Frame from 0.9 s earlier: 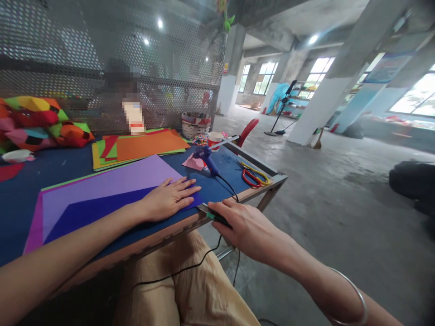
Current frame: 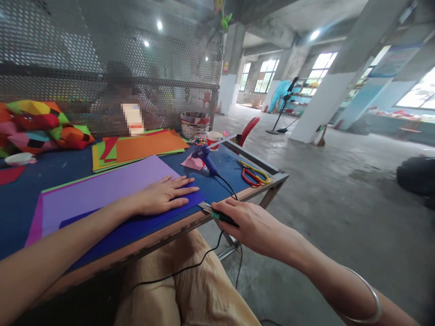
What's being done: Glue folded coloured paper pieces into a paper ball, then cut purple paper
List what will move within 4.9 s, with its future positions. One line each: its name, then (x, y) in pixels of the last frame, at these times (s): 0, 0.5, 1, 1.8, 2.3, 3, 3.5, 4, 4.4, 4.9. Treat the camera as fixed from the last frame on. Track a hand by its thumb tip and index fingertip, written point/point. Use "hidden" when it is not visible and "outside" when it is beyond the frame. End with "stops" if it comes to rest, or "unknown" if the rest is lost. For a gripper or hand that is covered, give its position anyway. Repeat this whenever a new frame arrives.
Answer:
green and black utility knife: (217, 215) (213, 216) (208, 217) (202, 223) (197, 225) (193, 228) (185, 230) (175, 234) (171, 239) (164, 241)
right hand: (219, 221)/(211, 211) (215, 224)/(208, 213) (211, 227)/(203, 215) (203, 231)/(197, 221) (199, 235)/(193, 223) (193, 238)/(190, 229) (187, 241)/(183, 230) (182, 246)/(176, 236) (176, 249)/(171, 238) (171, 254)/(166, 243)

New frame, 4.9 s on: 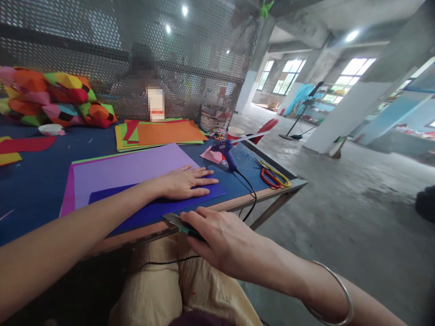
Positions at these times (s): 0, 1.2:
green and black utility knife: (183, 226) (170, 235)
right hand: (190, 240)/(184, 229) (176, 245)/(172, 234)

